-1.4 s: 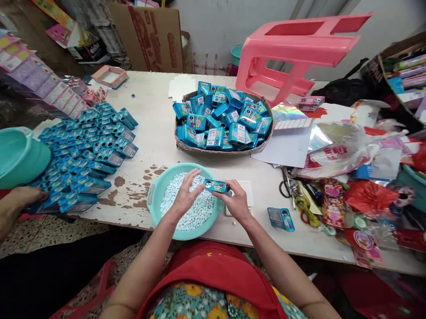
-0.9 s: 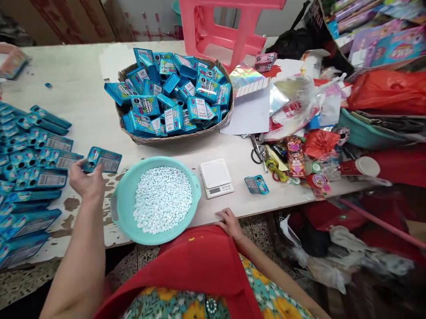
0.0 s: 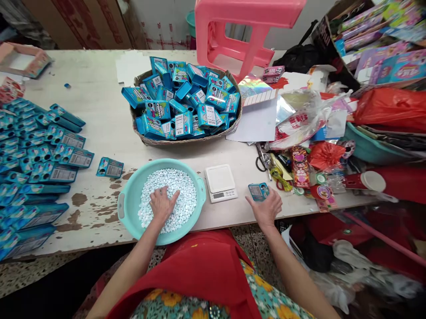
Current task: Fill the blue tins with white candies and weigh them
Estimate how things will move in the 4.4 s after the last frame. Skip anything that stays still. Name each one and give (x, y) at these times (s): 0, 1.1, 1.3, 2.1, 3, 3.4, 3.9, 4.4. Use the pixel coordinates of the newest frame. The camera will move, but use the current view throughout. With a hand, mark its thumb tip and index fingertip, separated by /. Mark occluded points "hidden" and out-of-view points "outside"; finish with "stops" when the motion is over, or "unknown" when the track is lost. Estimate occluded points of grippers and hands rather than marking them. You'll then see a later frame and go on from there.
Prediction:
blue candy tin: (259, 191) (224, 175) (224, 175) (184, 197) (182, 199) (183, 199) (223, 176) (226, 174)
left hand: (178, 194)/(169, 188) (158, 180)/(163, 181) (164, 180)/(166, 183) (156, 178)/(160, 187) (151, 189)/(150, 191) (175, 194)/(176, 193) (172, 145)/(167, 136) unknown
right hand: (247, 194)/(266, 186) (248, 178)/(248, 174) (237, 176)/(240, 169) (181, 203)/(182, 193) (178, 206)/(182, 195) (179, 204)/(182, 193) (223, 178)/(228, 173) (253, 181)/(257, 175)

